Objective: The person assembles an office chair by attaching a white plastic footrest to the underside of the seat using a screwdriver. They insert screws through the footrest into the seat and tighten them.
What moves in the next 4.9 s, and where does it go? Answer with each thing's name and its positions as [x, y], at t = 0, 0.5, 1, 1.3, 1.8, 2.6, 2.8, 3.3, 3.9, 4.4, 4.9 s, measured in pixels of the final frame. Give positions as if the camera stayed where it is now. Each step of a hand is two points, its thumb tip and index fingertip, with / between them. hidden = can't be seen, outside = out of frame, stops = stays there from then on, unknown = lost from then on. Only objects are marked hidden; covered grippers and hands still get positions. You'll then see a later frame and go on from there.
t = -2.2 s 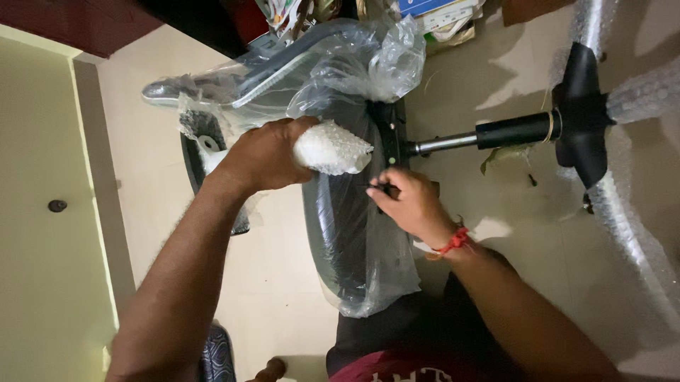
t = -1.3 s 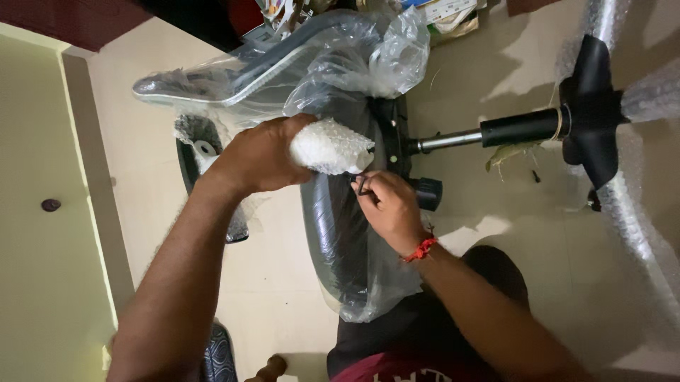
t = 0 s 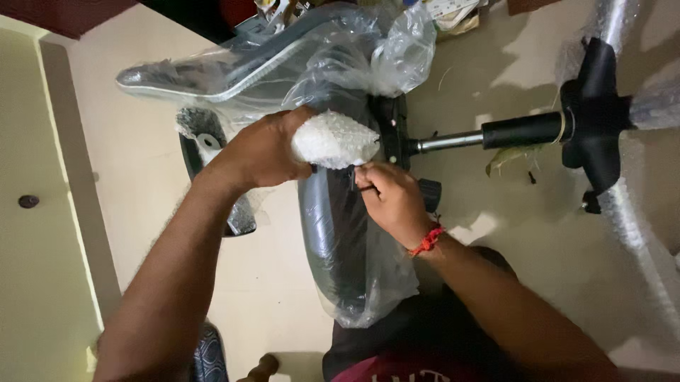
bubble-wrapped white armrest with black pad: [313, 140] [311, 140] [307, 139] [307, 144] [307, 150] [308, 156] [308, 157] [307, 157] [309, 159] [304, 154] [303, 156]
black Allen key: [361, 187] [354, 183] [381, 182] [390, 174] [377, 178] [377, 177] [376, 180] [378, 185] [382, 174] [372, 184] [371, 172]
small black screw: [377, 140] [374, 140] [373, 140] [372, 143] [371, 150] [361, 170] [361, 171] [360, 174] [363, 172] [358, 170] [357, 165]
left hand: [305, 176]/[316, 114] [301, 176]/[314, 118] [300, 176]/[314, 115] [303, 177]/[318, 116] [299, 181]/[319, 120] [305, 187]/[318, 126] [300, 187]/[319, 127] [300, 186]/[320, 124] [300, 188]/[318, 127] stops
right hand: [360, 177]/[362, 174] [365, 183]/[348, 167] [389, 180]/[370, 164] [387, 161]/[382, 159] [384, 169]/[376, 162] [372, 169]/[375, 164] [372, 171]/[376, 167] [371, 172]/[372, 166] [370, 174]/[375, 164] [384, 177]/[366, 167] [366, 167]/[365, 159]

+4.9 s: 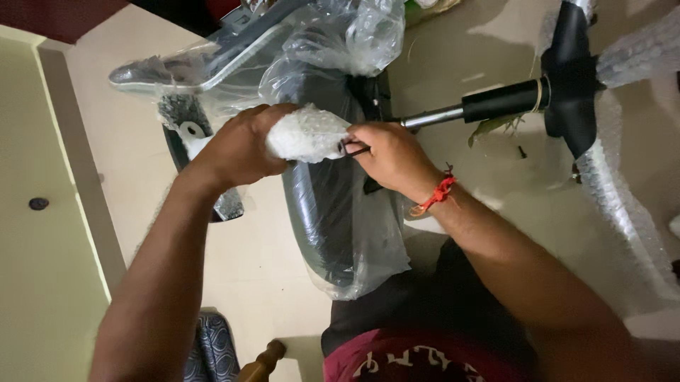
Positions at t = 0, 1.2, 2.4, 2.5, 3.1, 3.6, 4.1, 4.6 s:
bubble-wrapped white armrest with black pad: [287, 136] [300, 141] [311, 139] [307, 139] [293, 140] [277, 141] [283, 141] [284, 142]
black Allen key: [356, 151] [374, 145] hidden hidden [373, 143] [384, 121] [356, 131] [357, 127]
left hand: [290, 162]/[301, 109] [289, 168]/[307, 110] [298, 155]/[316, 113] [297, 149]/[310, 107] [287, 168]/[305, 107] [267, 166]/[292, 112] [273, 166]/[297, 111] [276, 168]/[295, 113]
right hand: [351, 146]/[350, 138] [351, 148]/[352, 144] [352, 155]/[347, 150] [350, 153]/[346, 150] [356, 153]/[358, 151] [378, 126]/[384, 121] [349, 134]/[350, 133] [347, 132]/[353, 132]

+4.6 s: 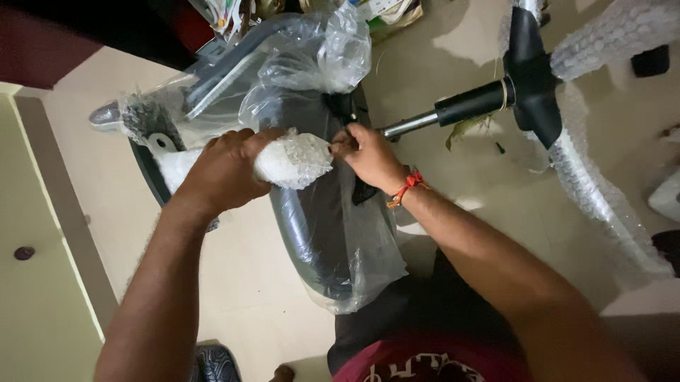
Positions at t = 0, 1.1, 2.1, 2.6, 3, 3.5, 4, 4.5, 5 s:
black Allen key: [342, 141] [340, 145] [346, 164] [347, 164] [348, 164] [351, 167] [353, 181] [348, 163] [347, 154]
small black screw: [330, 147] [332, 147] [338, 165] [340, 164] hidden hidden hidden hidden hidden
right hand: [332, 146]/[338, 146] [336, 148]/[341, 143] [348, 167]/[347, 167] [347, 168]/[347, 168] [345, 169]/[350, 175] [343, 169]/[345, 178] [348, 161]/[343, 164] [349, 164]/[348, 166] [344, 160]/[339, 143]

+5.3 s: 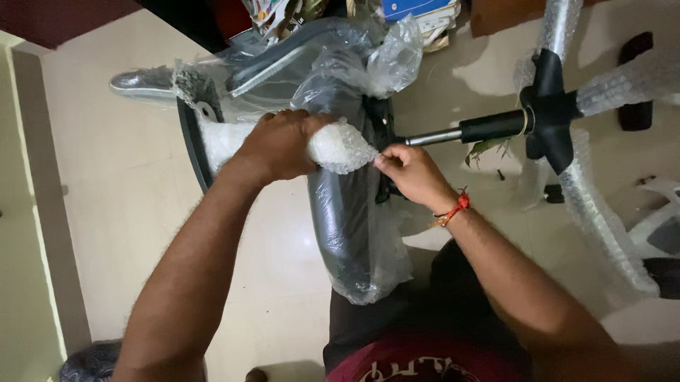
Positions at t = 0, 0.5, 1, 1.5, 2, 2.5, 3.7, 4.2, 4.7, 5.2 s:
black Allen key: [381, 157] [382, 165] [378, 170] [384, 152] [386, 176] [382, 175] [390, 132] [390, 164] [386, 185] [380, 168]
right hand: [377, 161]/[379, 163] [380, 155]/[375, 149] [381, 167]/[372, 161] [382, 139]/[385, 123] [381, 158]/[383, 175] [385, 158]/[376, 158] [381, 132]/[385, 115] [388, 170]/[391, 173] [387, 174]/[383, 158] [382, 177]/[380, 166]

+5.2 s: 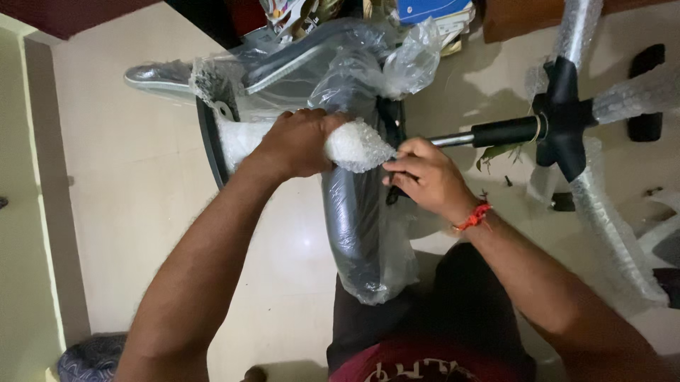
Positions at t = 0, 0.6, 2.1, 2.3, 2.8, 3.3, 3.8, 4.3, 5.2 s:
black Allen key: [390, 170] [387, 144] [396, 128] [392, 133] [404, 142] [408, 152] [398, 162] hidden hidden
right hand: [391, 178]/[390, 168] [382, 148]/[395, 148] [387, 133]/[390, 114] [390, 148]/[383, 113] [395, 161]/[390, 118] [404, 157]/[411, 149] [399, 172]/[401, 171] [399, 160]/[395, 154] [396, 160]/[393, 157]

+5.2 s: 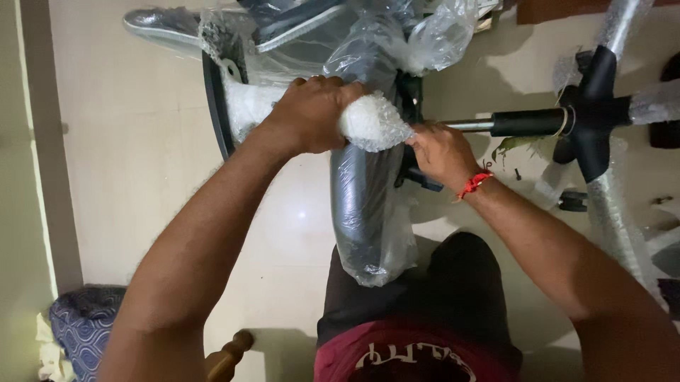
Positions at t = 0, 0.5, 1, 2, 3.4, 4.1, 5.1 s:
black Allen key: hidden [413, 148] [413, 170] [412, 160] [416, 126] [420, 109] [415, 150]
right hand: [414, 141]/[411, 138] [411, 153]/[410, 158] [408, 151]/[406, 167] [409, 141]/[401, 163] [412, 132]/[416, 138] [416, 116]/[414, 98] [414, 138]/[406, 173]

